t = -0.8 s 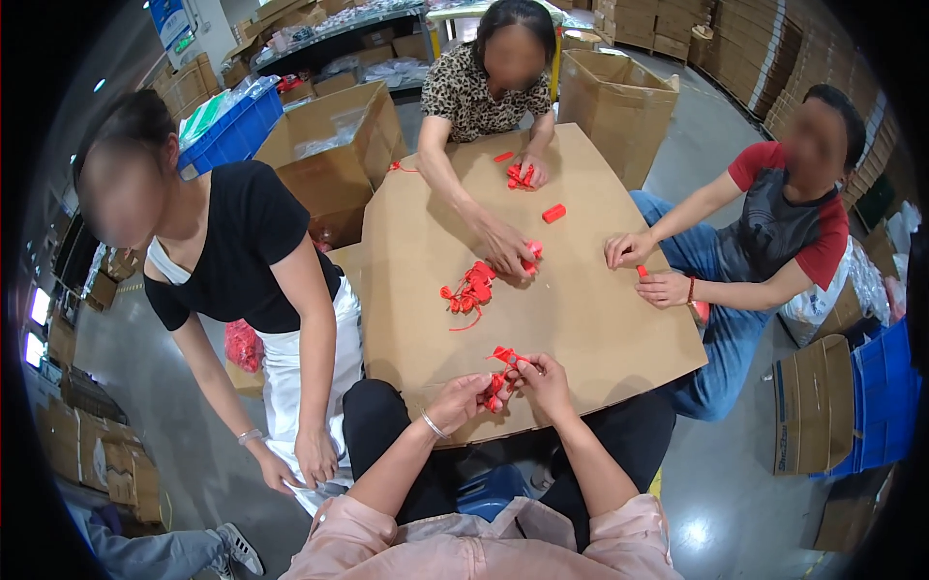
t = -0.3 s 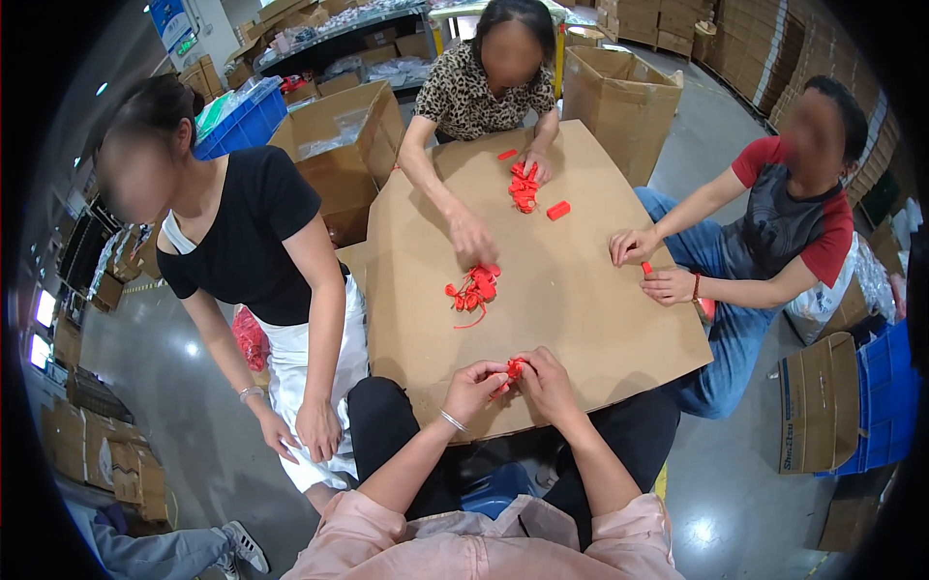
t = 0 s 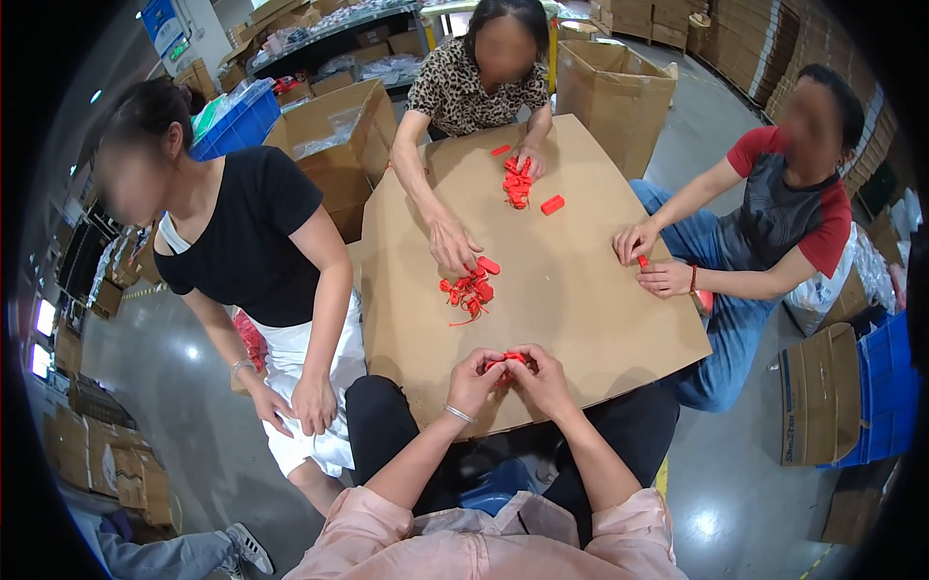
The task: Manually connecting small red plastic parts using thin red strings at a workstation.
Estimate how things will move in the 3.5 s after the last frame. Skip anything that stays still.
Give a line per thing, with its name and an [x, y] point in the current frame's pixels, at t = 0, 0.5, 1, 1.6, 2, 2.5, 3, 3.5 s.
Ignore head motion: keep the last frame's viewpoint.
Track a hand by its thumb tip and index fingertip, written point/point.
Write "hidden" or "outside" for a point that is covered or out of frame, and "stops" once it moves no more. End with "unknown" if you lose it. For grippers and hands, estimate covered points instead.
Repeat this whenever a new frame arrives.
red plastic parts with bundled string: [512, 358] [502, 358] [490, 385] [496, 391] [485, 382] [505, 293] [526, 253] [526, 253]
left hand: [504, 364]/[505, 359] [498, 362]/[498, 355] [480, 390]/[483, 386] [487, 400]/[485, 401] [477, 389]/[478, 389] [495, 298]/[499, 301] [560, 218]/[563, 204] [551, 223]/[548, 219]
right hand: [515, 359]/[511, 353] [506, 377]/[501, 361] [515, 365]/[515, 361] [498, 383]/[499, 378] [505, 370]/[510, 359] [531, 351]/[535, 348] stops

